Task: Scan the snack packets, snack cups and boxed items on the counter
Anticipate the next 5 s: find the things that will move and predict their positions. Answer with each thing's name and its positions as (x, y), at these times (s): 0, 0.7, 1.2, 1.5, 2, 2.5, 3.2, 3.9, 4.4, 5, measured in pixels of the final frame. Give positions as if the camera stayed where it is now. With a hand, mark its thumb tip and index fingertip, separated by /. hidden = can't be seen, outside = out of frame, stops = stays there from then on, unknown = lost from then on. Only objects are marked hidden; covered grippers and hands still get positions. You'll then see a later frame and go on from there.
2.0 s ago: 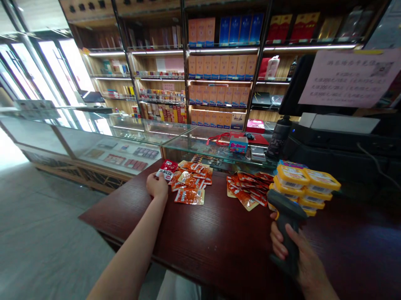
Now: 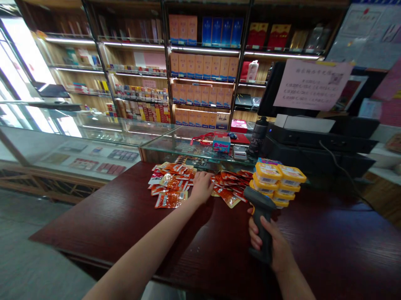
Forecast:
orange snack packet: hidden (222, 175) (215, 180) (215, 181) (214, 178) (161, 168) (161, 173) (163, 169) stops
orange snack packet: hidden hidden hidden hidden hidden hidden hidden (221, 178) (215, 174) (220, 193)
left hand: (214, 183)/(215, 177) (221, 177)/(217, 180) (213, 192)/(209, 196) (212, 194)/(208, 198) (211, 189)/(208, 191) (160, 175)/(155, 177) (171, 182)/(168, 177) (214, 176)/(215, 175) (208, 168)/(208, 171) (213, 186)/(214, 189)

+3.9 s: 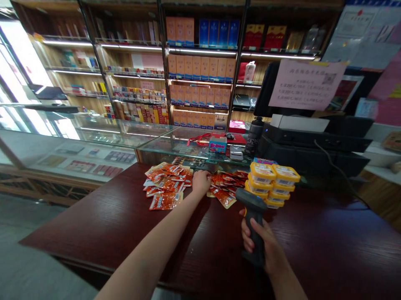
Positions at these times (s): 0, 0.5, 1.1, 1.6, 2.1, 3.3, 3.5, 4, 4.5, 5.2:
orange snack packet: (217, 179) (211, 175) (216, 194) (214, 193) (209, 192) (170, 179) stops
left hand: (210, 177)/(211, 176) (203, 169)/(204, 172) (208, 187)/(209, 190) (208, 187)/(208, 191) (200, 184)/(202, 186) (178, 186)/(178, 182) (187, 184)/(188, 181) (211, 181)/(209, 179) (213, 181)/(211, 180) (210, 195)/(206, 196)
right hand: (250, 219)/(243, 214) (250, 218)/(243, 213) (247, 222)/(241, 218) (244, 223)/(240, 220) (244, 225)/(239, 220) (244, 224)/(239, 219) stops

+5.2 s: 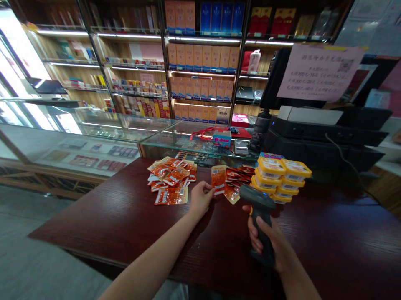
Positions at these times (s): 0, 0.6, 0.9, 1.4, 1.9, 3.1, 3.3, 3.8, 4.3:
orange snack packet: (218, 179) (219, 181) (218, 181) (203, 171) hidden (164, 171) stops
orange snack packet: hidden hidden hidden hidden (217, 181) (214, 176) (208, 174) stops
left hand: (215, 190)/(211, 191) (213, 191)/(211, 194) (214, 191)/(212, 192) (197, 174)/(193, 174) unknown
right hand: (255, 217)/(247, 210) (256, 219)/(251, 215) (256, 219)/(250, 214) (255, 219)/(249, 213) (256, 220)/(249, 214) (256, 217)/(250, 212) (255, 218)/(248, 212) (246, 221)/(244, 217) (249, 220)/(245, 216)

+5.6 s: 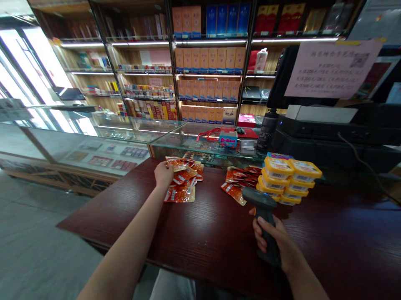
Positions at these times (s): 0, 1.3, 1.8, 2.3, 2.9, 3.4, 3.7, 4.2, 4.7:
orange snack packet: (235, 193) (238, 193) (224, 182) (219, 180) (222, 178) (222, 177) (224, 178) (226, 182) (199, 158)
left hand: (171, 165)/(171, 164) (234, 189)/(224, 185) (216, 182)/(211, 179) (217, 188)/(211, 183) (221, 189)/(217, 186) (219, 189)/(216, 187) (220, 189)/(218, 188) (223, 191)/(222, 190) (198, 164)/(192, 165)
right hand: (257, 217)/(253, 213) (259, 213)/(255, 210) (259, 214)/(254, 211) (260, 215)/(254, 201) (263, 215)/(259, 211) stops

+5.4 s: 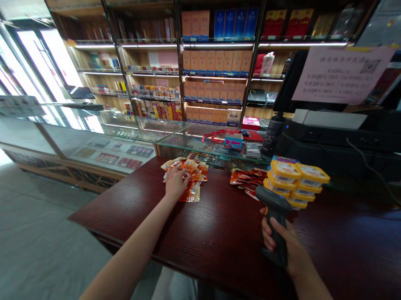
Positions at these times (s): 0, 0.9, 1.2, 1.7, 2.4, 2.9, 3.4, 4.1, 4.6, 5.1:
dark gray handheld barcode scanner: (276, 217) (276, 215) (275, 212) (271, 216) (269, 220) (268, 221) (269, 221) (270, 219) stops
orange snack packet: (237, 178) (237, 178) (239, 173) (227, 176) (223, 188) (220, 189) (184, 168) (189, 169) stops
left hand: (188, 176)/(188, 172) (234, 167)/(232, 169) (236, 166)/(234, 165) (219, 166)/(215, 169) (216, 176)/(214, 179) (212, 174)/(211, 178) (175, 156)/(176, 156) (223, 175)/(225, 174) (242, 172)/(237, 174) (228, 188)/(222, 192)
right hand: (269, 219)/(264, 213) (270, 214)/(263, 210) (270, 214)/(264, 210) (264, 220)/(257, 211) (261, 225)/(257, 220) (263, 225)/(255, 218) (263, 224)/(256, 218) (264, 220)/(258, 214) (265, 219)/(259, 213) (264, 217)/(258, 209)

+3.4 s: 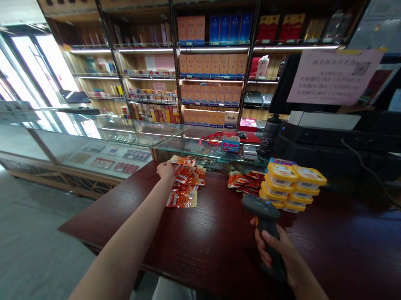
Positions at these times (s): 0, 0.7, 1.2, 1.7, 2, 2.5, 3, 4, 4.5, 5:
dark gray handheld barcode scanner: (267, 227) (268, 224) (268, 222) (269, 222) (275, 221) (276, 221) (275, 222) (274, 222) (273, 220) (273, 218)
orange snack packet: (234, 179) (234, 179) (239, 176) (228, 182) (229, 183) (230, 184) (210, 168) (179, 173) (180, 168) (180, 168)
left hand: (172, 161)/(172, 161) (221, 179)/(222, 178) (240, 175)/(235, 177) (225, 192)/(220, 196) (224, 193)/(220, 197) (224, 194)/(221, 198) (208, 177)/(204, 181) (191, 175)/(189, 168) (233, 177)/(232, 179) (232, 174)/(231, 177)
right hand: (261, 231)/(254, 223) (262, 226)/(256, 220) (263, 225)/(257, 219) (262, 223)/(256, 214) (266, 223)/(262, 217) stops

